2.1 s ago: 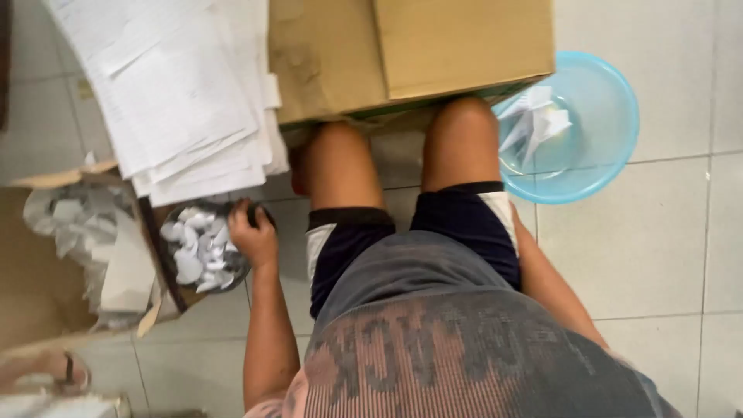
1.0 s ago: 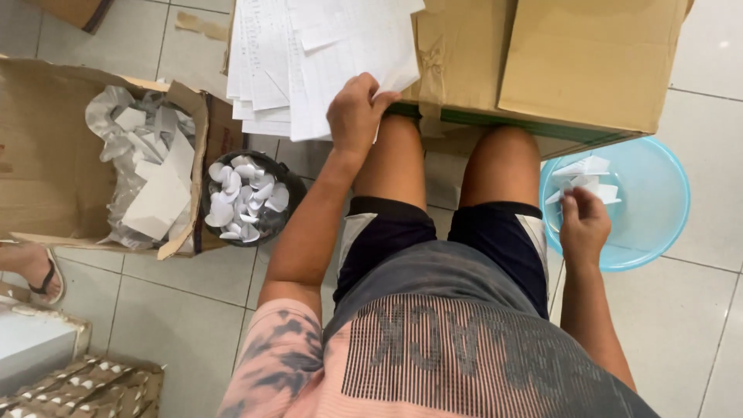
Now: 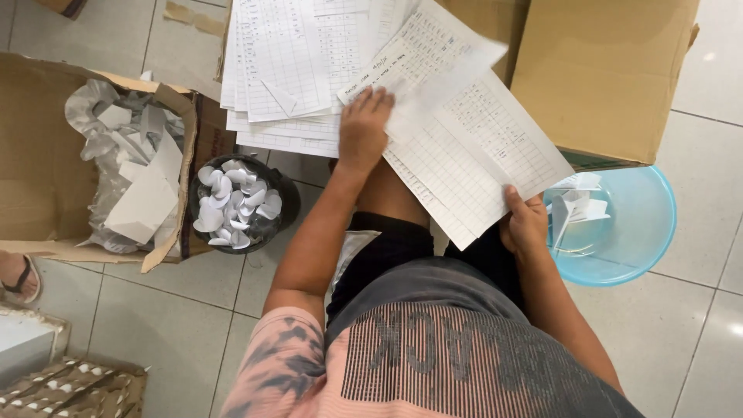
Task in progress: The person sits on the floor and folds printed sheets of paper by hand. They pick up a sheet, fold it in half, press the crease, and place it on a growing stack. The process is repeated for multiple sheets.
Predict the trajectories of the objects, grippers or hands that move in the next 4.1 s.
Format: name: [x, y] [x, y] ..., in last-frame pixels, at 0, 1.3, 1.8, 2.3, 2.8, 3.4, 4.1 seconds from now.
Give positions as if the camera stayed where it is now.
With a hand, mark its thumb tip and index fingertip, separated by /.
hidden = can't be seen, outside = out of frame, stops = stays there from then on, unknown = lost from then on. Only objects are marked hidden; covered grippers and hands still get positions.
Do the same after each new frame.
small printed paper slip: [424, 64] [442, 71] [439, 70] [435, 71] [435, 68] [438, 54] [338, 40]
printed form sheet with blank back: [470, 151] [485, 149] [485, 145] [485, 147] [486, 148] [473, 141] [471, 129]
printed form sheet: [430, 197] [439, 197] [441, 199] [448, 203] [451, 202] hidden hidden
left hand: [383, 114]/[391, 97] [399, 142]/[394, 89] [396, 144]/[394, 90] [410, 151]/[398, 97] [411, 154]/[397, 94] [398, 97]/[393, 94] [319, 59]/[319, 87]
right hand: [512, 180]/[513, 173] [556, 170]/[518, 158] [555, 172]/[524, 157] [547, 173]/[524, 162] [552, 174]/[519, 161] [556, 175]/[521, 162] [530, 174]/[528, 163]

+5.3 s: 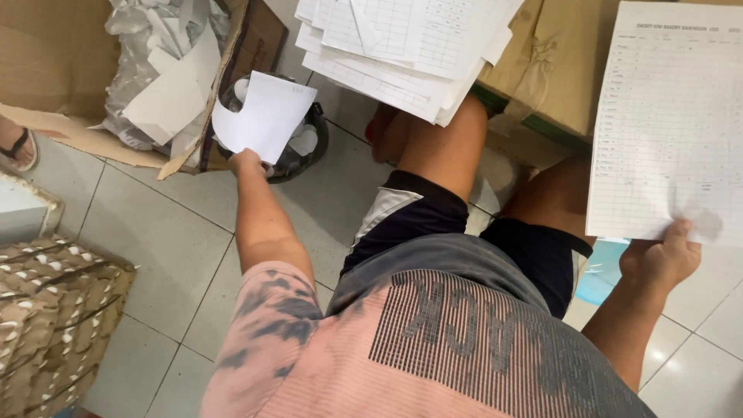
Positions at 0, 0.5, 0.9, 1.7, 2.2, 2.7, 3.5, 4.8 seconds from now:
small printed paper slip: [265, 116] [148, 54] [115, 87] [165, 98] stops
printed form sheet with blank back: [671, 122] [671, 118] [690, 150] [670, 183] [686, 280] [661, 287] [674, 277] [660, 265]
left hand: [249, 153]/[249, 149] [120, 87]/[128, 87] [163, 63]/[116, 53] [604, 84]/[611, 78] [723, 228]/[737, 221] [713, 225]/[703, 225] [725, 222]/[705, 229] [706, 208]/[680, 220]
right hand: [685, 221]/[685, 204] [683, 216]/[684, 201] [691, 234]/[694, 221] [666, 271]/[699, 278] [698, 227]/[698, 228] [684, 239]/[675, 236] [689, 244]/[682, 231] [686, 236]/[713, 226]

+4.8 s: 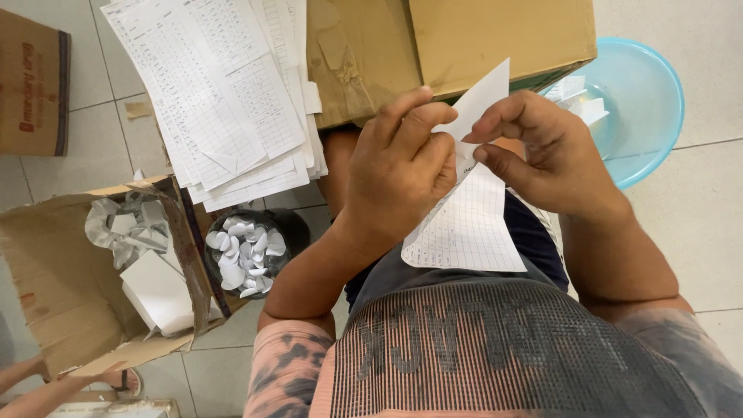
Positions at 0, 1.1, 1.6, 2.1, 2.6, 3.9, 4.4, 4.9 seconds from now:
printed form sheet with blank back: [467, 192] [436, 172] [407, 193] [417, 129] [451, 60] [499, 73] [488, 55] [479, 40]
torn paper corner: [462, 153] [187, 149] hidden hidden hidden hidden hidden hidden
left hand: [445, 135]/[439, 155] [180, 156]/[190, 154] [116, 258]/[75, 259] [387, 120]/[367, 74] [388, 36]/[370, 20] [436, 88]/[405, 114] [414, 70]/[402, 101] [442, 20]/outside
right hand: [477, 151]/[482, 132] [480, 123]/[481, 107] [431, 103]/[439, 75] [474, 54]/outside [517, 162]/[533, 100] [586, 62]/[594, 58] [566, 29]/[576, 52] [550, 15]/[554, 24]

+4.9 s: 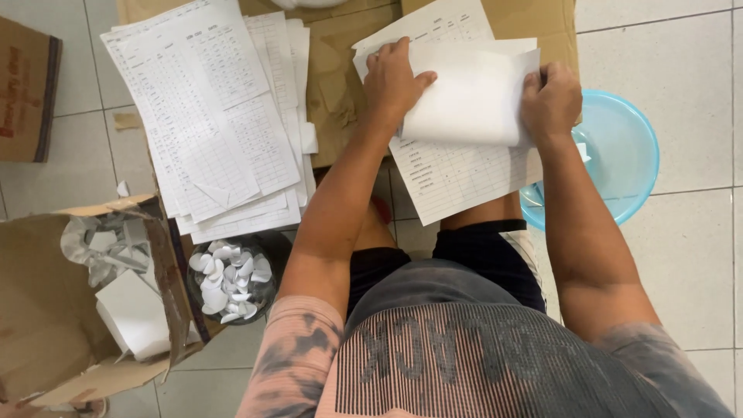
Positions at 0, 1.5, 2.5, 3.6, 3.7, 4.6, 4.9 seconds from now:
printed form sheet with blank back: [468, 93] [473, 150] [464, 146] [485, 134] [483, 125] [476, 95] [476, 96]
left hand: [435, 74]/[404, 40] [404, 133]/[400, 134] [392, 127]/[382, 132] [411, 112]/[403, 100] [414, 97]/[386, 124] [427, 61]/[405, 73] [428, 60]/[407, 74]
right hand: [535, 76]/[538, 84] [546, 110]/[545, 66] [538, 116]/[571, 122] [580, 99]/[586, 120] [573, 88]/[582, 111] [538, 62]/[548, 80] [538, 63]/[547, 80]

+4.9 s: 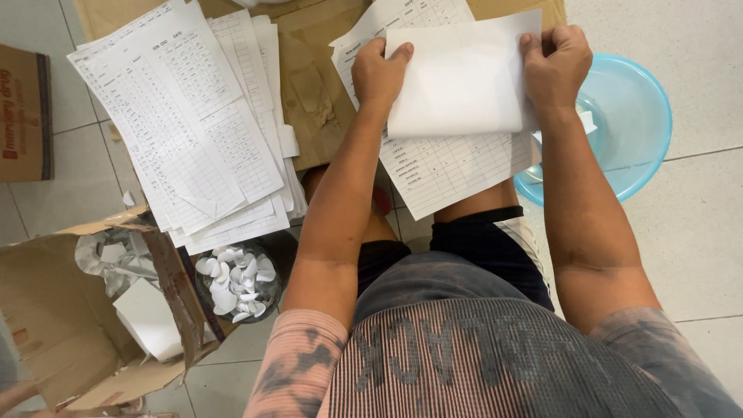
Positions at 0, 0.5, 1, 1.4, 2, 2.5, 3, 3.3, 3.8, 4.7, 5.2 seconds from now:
left hand: [406, 46]/[383, 64] [407, 50]/[392, 57] [424, 65]/[421, 52] [451, 103]/[424, 49] [439, 98]/[425, 50] [450, 120]/[423, 54] [440, 158]/[436, 73] [433, 129]/[440, 122] [464, 134]/[464, 135] [460, 81]/[451, 50] [453, 84]/[454, 49]
right hand: [528, 35]/[539, 54] [520, 46]/[531, 58] [514, 46]/[552, 26] [438, 87]/[473, 43] [437, 81]/[446, 45] [437, 101]/[460, 47] [431, 132]/[459, 43] [435, 127]/[460, 44] [438, 103]/[462, 43] [444, 101]/[461, 45] [443, 96]/[472, 44]

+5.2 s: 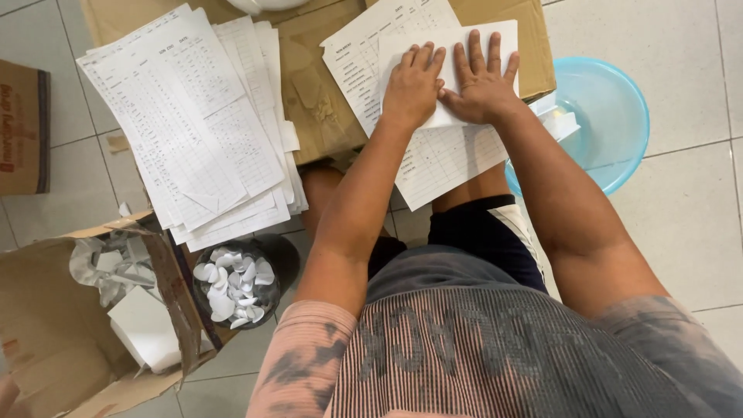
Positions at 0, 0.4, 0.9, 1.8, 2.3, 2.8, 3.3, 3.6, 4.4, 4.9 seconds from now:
printed form sheet with blank back: [448, 75] [449, 74] [450, 75] [451, 77] [451, 76] [446, 76] [445, 79] [446, 76] [446, 77] [462, 63]
left hand: [442, 80]/[442, 48] [443, 82]/[441, 49] [444, 81]/[442, 50] [443, 82]/[442, 51] [443, 82]/[442, 50] [444, 97]/[452, 84] [459, 128]/[460, 139] [451, 121]/[450, 132] [393, 131]/[405, 121] [417, 98]/[413, 95]
right hand: [433, 88]/[458, 41] [437, 98]/[454, 51] [452, 125]/[440, 92] [471, 128]/[460, 102] [574, 114]/[553, 95] [439, 88]/[444, 53] [444, 92]/[447, 50] [442, 92]/[447, 49] [439, 91]/[447, 48] [455, 104]/[430, 93]

